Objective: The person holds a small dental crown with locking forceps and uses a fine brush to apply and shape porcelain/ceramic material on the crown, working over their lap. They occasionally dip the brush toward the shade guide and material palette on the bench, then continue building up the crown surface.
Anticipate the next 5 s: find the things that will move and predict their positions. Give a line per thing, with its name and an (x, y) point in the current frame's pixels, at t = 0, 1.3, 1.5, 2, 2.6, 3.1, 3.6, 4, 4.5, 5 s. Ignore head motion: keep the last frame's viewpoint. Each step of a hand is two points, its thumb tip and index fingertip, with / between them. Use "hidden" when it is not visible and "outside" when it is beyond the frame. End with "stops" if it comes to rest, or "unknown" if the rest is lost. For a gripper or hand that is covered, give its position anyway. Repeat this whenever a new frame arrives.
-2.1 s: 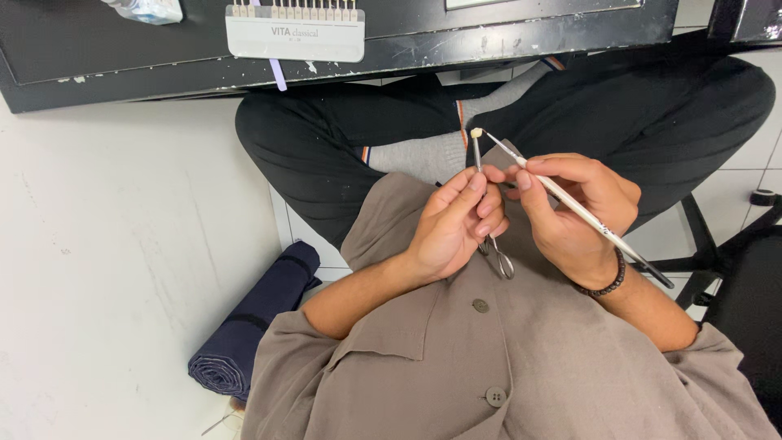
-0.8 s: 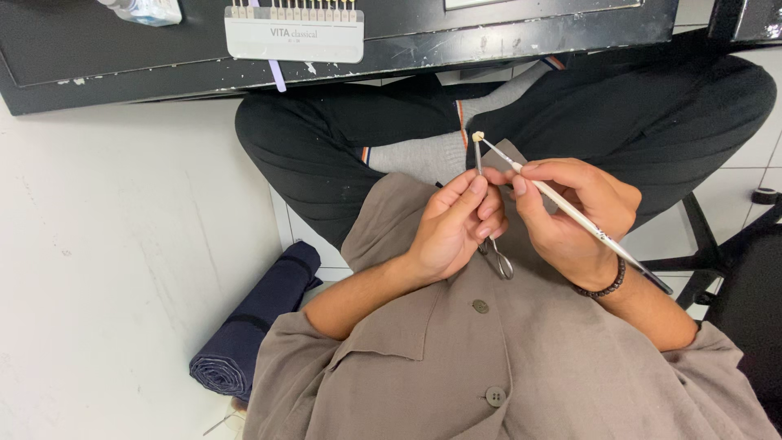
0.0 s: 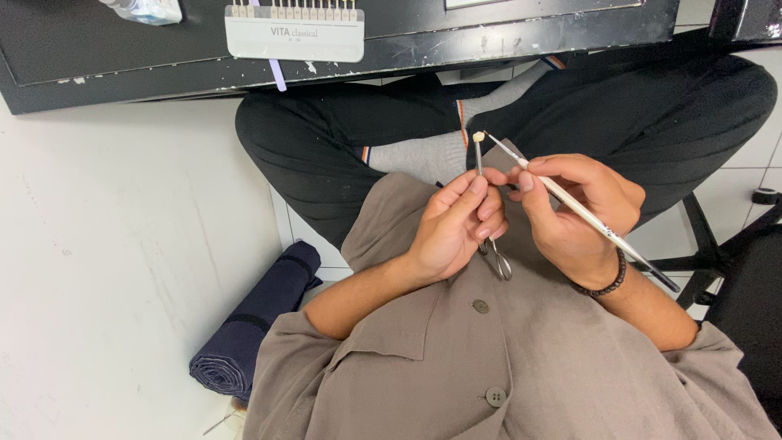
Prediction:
fine white-handled brush: (582, 211) (588, 213) (585, 218) (578, 222) (570, 220) (564, 218) (564, 223) stops
left hand: (476, 180)/(501, 182) (477, 181)/(501, 183) (475, 182)/(502, 184) (477, 184)/(500, 185) (484, 191)/(500, 158) stops
right hand: (523, 168)/(535, 163) (524, 170)/(537, 166) (523, 172)/(533, 170) (520, 176)/(529, 171) (520, 175)/(533, 167) (514, 173)/(528, 166) (512, 177)/(527, 171) (508, 180)/(523, 175) (510, 179)/(526, 174) (516, 177)/(531, 175)

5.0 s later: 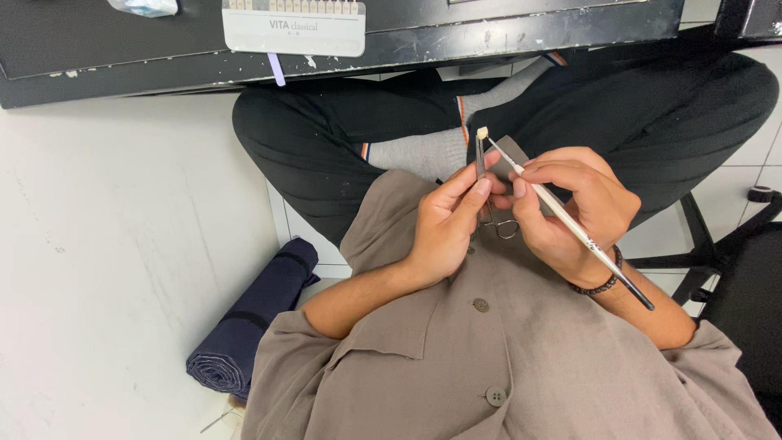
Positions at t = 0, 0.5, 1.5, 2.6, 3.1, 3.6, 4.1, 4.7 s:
metal locking forceps with dental crown: (484, 191) (484, 191) (479, 198) (480, 205) (481, 204) (481, 202) (478, 209) (477, 202)
fine white-handled brush: (571, 224) (570, 220) (587, 224) (578, 230) (577, 227) (590, 235) (591, 228) (587, 226)
left hand: (483, 185)/(497, 154) (483, 185)/(497, 154) (474, 180)/(500, 161) (472, 180)/(505, 167) (474, 181)/(505, 166) (479, 184)/(503, 165) (479, 184)/(511, 173) (471, 171)/(510, 158)
right hand: (517, 174)/(533, 172) (518, 171)/(536, 168) (535, 174)/(550, 172) (520, 182)/(540, 178) (522, 181)/(542, 176) (529, 179)/(545, 178) (535, 183)/(551, 180) (525, 177)/(543, 172)

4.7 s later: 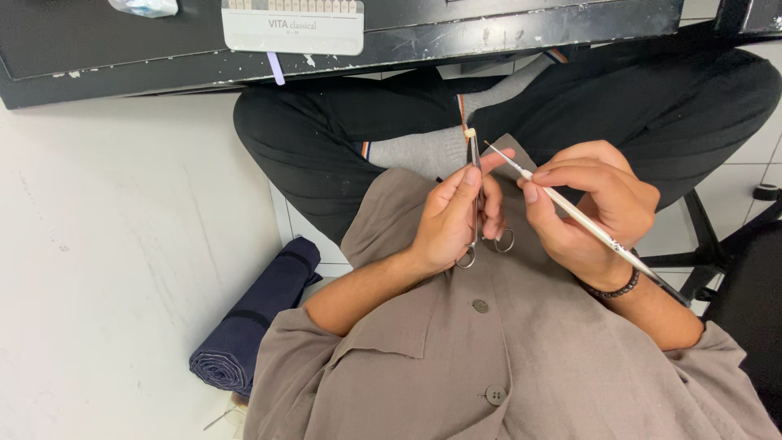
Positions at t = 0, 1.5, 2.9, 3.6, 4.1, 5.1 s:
metal locking forceps with dental crown: (477, 200) (485, 206) (496, 223) (497, 221) (497, 218) (475, 207)
fine white-handled brush: (586, 224) (573, 222) (637, 210) (624, 238) (644, 242) (616, 235)
left hand: (471, 169)/(510, 156) (479, 178)/(519, 164) (494, 200)/(517, 206) (496, 206)/(519, 206) (499, 207)/(520, 206) (475, 182)/(508, 197)
right hand: (524, 175)/(542, 170) (512, 175)/(529, 170) (565, 170)/(589, 162) (549, 188)/(570, 182) (563, 190)/(583, 189) (538, 184)/(557, 179)

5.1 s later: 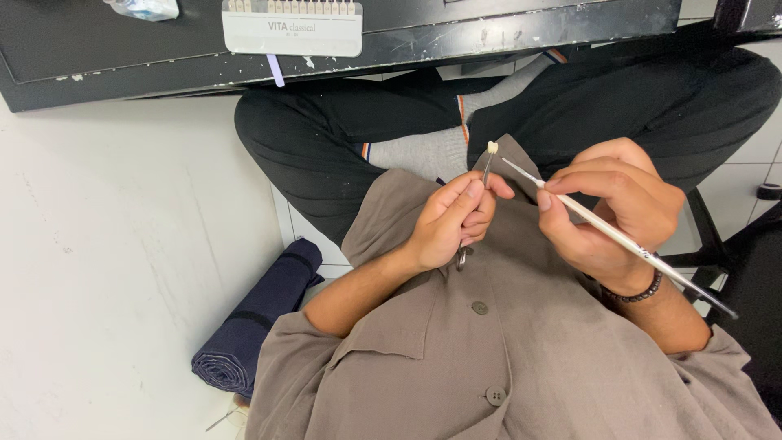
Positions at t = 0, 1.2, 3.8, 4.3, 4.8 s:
fine white-handled brush: (616, 235) (598, 233) hidden hidden outside
left hand: (475, 183)/(508, 197) (461, 171)/(493, 204) (463, 172)/(501, 198) (467, 176)/(500, 196) (470, 178)/(503, 194)

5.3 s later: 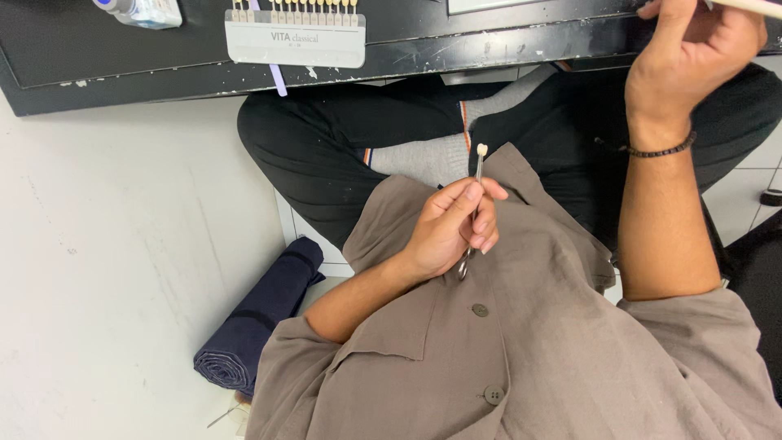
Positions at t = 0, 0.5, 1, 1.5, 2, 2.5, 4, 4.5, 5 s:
fine white-handled brush: (751, 6) (599, 202) (594, 214) (595, 218) (595, 223) (630, 241) (608, 234) stops
left hand: (473, 185)/(502, 197) (466, 177)/(492, 182) (465, 181)/(499, 185) (468, 181)/(499, 186) (471, 184)/(501, 187) (479, 197)/(502, 182) (476, 187)/(507, 185) stops
right hand: outside (521, 162)/(542, 157) (517, 172)/(537, 168) (515, 171)/(537, 169) (515, 175)/(536, 173) (533, 193)/(558, 190) (523, 181)/(550, 178) (513, 181)/(534, 178) (513, 182)/(533, 177)

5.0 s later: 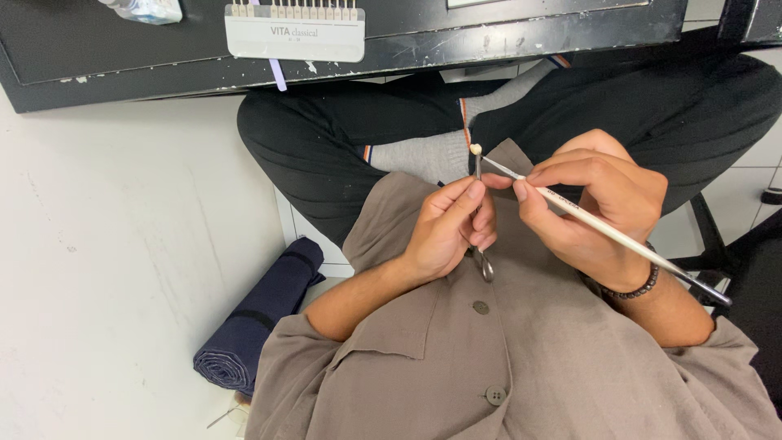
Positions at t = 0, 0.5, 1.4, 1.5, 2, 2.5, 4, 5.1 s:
fine white-handled brush: (604, 229) (602, 224) (598, 223) (598, 226) (601, 230) (587, 233) (577, 241) (599, 229)
right hand: (513, 176)/(533, 171) (515, 173)/(536, 168) (516, 176)/(537, 171) (513, 174)/(534, 169) (517, 179)/(535, 173) (510, 183)/(530, 178) (507, 186)/(524, 186) (520, 183)/(541, 175)

